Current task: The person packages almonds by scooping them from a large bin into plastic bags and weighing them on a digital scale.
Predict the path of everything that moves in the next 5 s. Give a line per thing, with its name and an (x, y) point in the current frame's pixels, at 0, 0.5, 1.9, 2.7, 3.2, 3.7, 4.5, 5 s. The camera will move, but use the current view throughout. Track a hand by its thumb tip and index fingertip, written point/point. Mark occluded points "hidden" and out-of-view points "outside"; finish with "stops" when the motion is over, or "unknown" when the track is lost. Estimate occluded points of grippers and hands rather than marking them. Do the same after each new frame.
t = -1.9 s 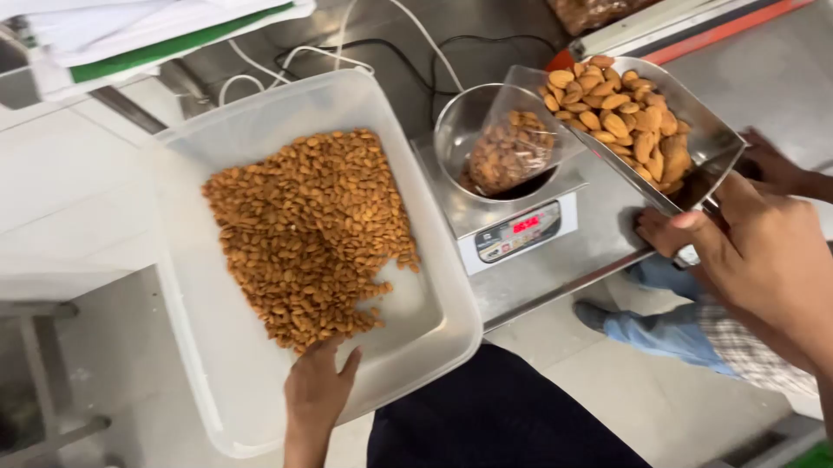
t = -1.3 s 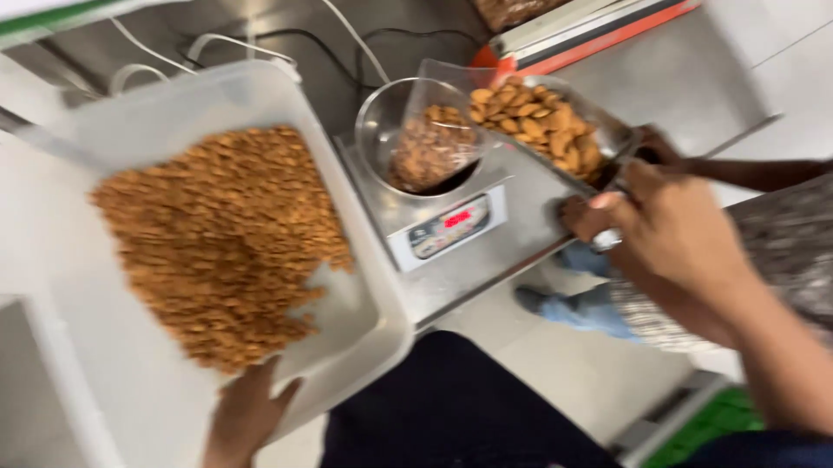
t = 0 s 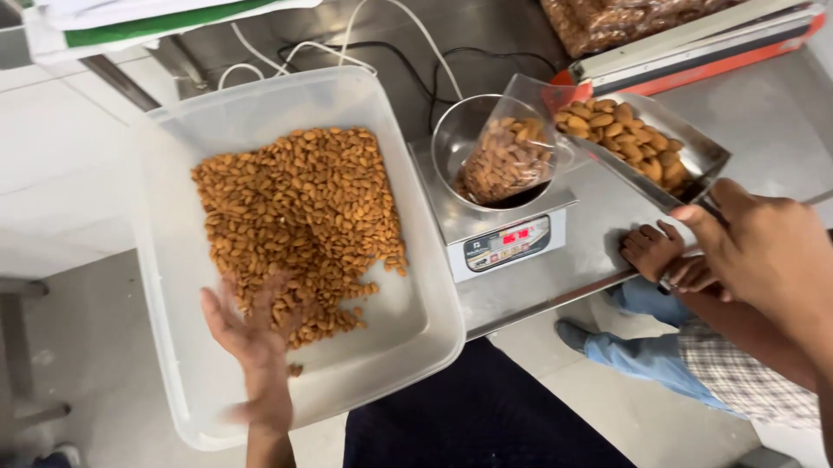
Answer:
metal scoop: (647, 147) (665, 151) (691, 159) (697, 144) (620, 167) (494, 206) (311, 265) (281, 202)
left hand: (231, 408)/(221, 287) (352, 351)/(330, 311) (353, 345)/(330, 314) (354, 344)/(330, 311) (355, 356)/(335, 314) (351, 356)/(342, 323) (296, 382)/(285, 361) (296, 383)/(282, 369)
right hand: (673, 214)/(715, 224) (676, 219)/(677, 242) (671, 222)/(673, 249) (673, 218)/(671, 241) unknown

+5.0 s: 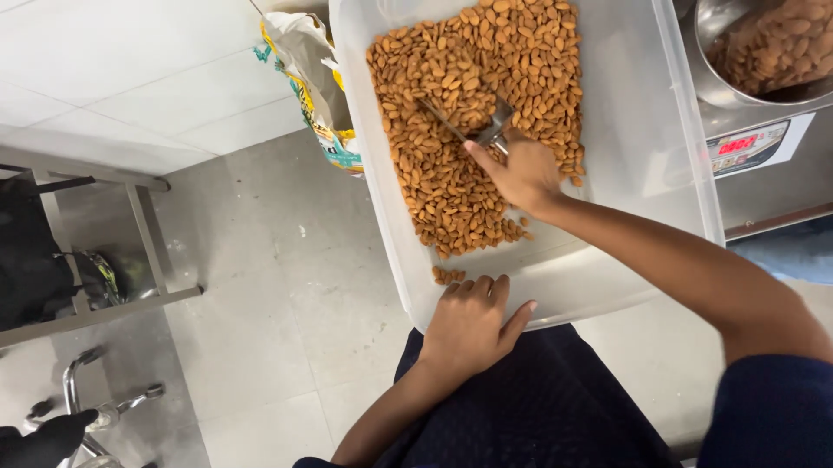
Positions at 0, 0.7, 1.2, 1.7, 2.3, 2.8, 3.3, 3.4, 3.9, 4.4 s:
metal scoop: (466, 107) (582, 110) (625, 171) (672, 188) (760, 141) outside outside outside outside outside
left hand: (529, 308)/(499, 293) (534, 304)/(509, 286) (512, 268)/(502, 266) (529, 286)/(501, 275) (517, 261)/(488, 247) (509, 258)/(493, 254) (505, 253)/(491, 250) stops
right hand: (470, 150)/(508, 153) (597, 190)/(641, 163) (657, 256)/(695, 220) (692, 261)/(743, 242) (808, 239)/outside outside outside outside outside outside

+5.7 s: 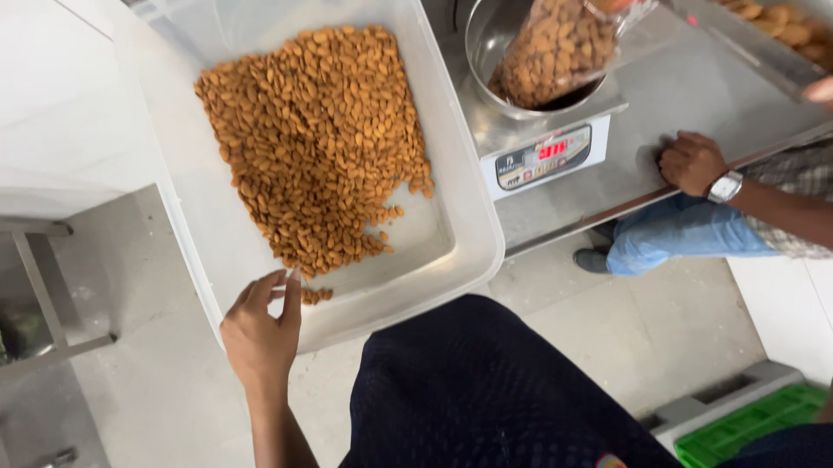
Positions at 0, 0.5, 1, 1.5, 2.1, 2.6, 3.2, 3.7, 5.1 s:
metal scoop: (768, 36) (762, 22) (796, 41) (774, 14) (766, 2) (542, 128) (328, 159) (285, 142) (494, 163)
left hand: (293, 273)/(283, 275) (291, 273)/(281, 272) (288, 272)/(276, 273) (288, 283)/(272, 283) (288, 285)/(274, 286) (283, 280)/(278, 280) (305, 308)/(288, 325) (306, 317)/(288, 334) (319, 280)/(301, 270)
right hand: (687, 130)/(700, 151) (684, 130)/(695, 150) (692, 138)/(704, 158) (661, 157)/(683, 164) (665, 173)/(677, 179) (607, 226)/(614, 208) (321, 198)/(357, 196) (273, 173)/(310, 181) (522, 242)/(544, 210)

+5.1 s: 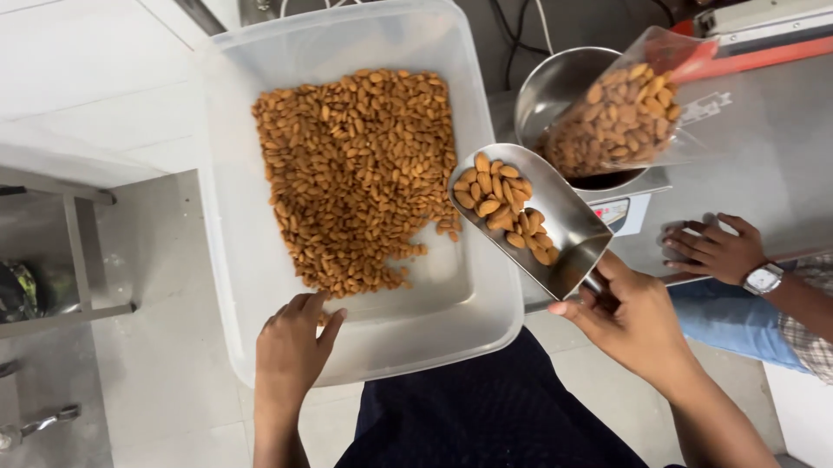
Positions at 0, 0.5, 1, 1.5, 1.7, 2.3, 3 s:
metal scoop: (531, 218) (560, 245) (496, 264) (489, 264) stops
single almond: (482, 162) (509, 189) (457, 210) (456, 205) (450, 199) (419, 199) (422, 202)
left hand: (339, 309)/(323, 296) (430, 236)/(434, 219) (459, 224)/(458, 200) (453, 215)/(458, 197) (448, 208)/(451, 197) (424, 182)/(434, 190) (438, 190)/(439, 192)
right hand: (551, 306)/(579, 275) (581, 329)/(618, 294) (511, 340)/(541, 307) (495, 338)/(532, 305) stops

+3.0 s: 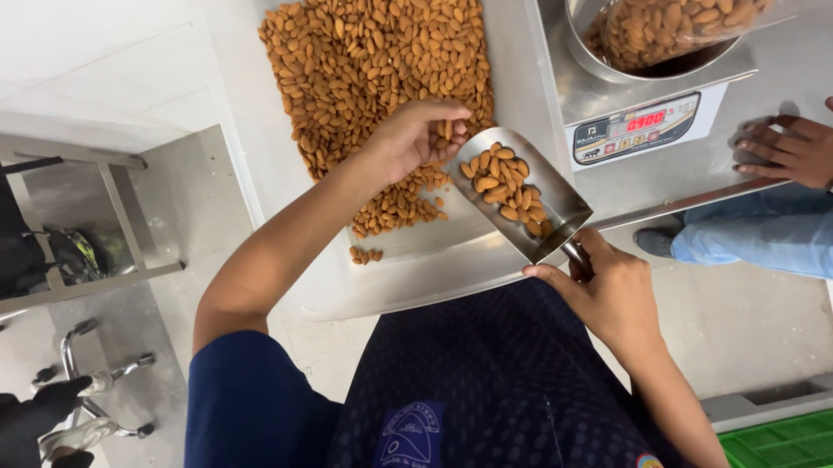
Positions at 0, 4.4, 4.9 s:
metal scoop: (519, 194) (692, 205) (716, 193)
right hand: (530, 270)/(569, 235) (707, 277)/(731, 273) (730, 278)/(770, 276)

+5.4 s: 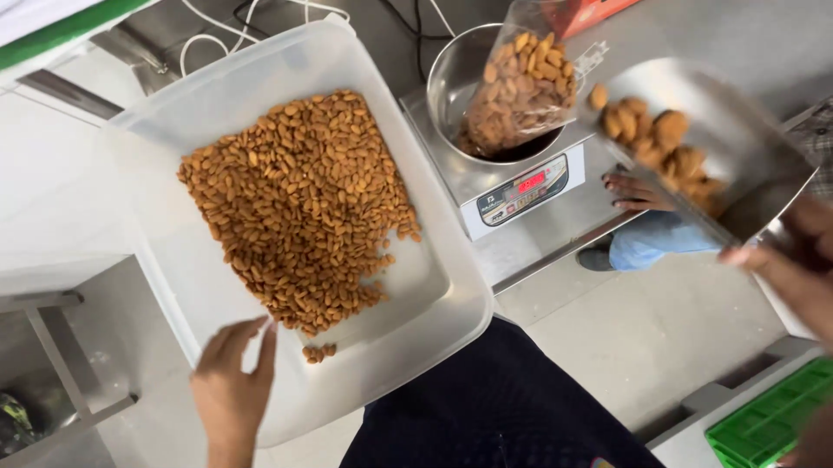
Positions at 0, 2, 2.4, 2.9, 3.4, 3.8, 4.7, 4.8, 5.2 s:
metal scoop: (696, 149) (438, 192) (378, 235) (372, 276) (370, 308) (368, 319) (356, 325) (352, 324) (360, 286)
left hand: (271, 324)/(261, 318) (258, 345)/(250, 338) (270, 350)/(262, 347) (298, 195)/(302, 198) (318, 171)/(317, 180) (331, 141)/(332, 147) unknown
right hand: (702, 240)/(709, 232) (514, 209)/(525, 170) (390, 253)/(430, 240) (391, 299)/(416, 276) (394, 334)/(417, 313) (396, 338)/(415, 319) (389, 339)/(404, 315) (389, 336)/(402, 310) (387, 306)/(414, 289)

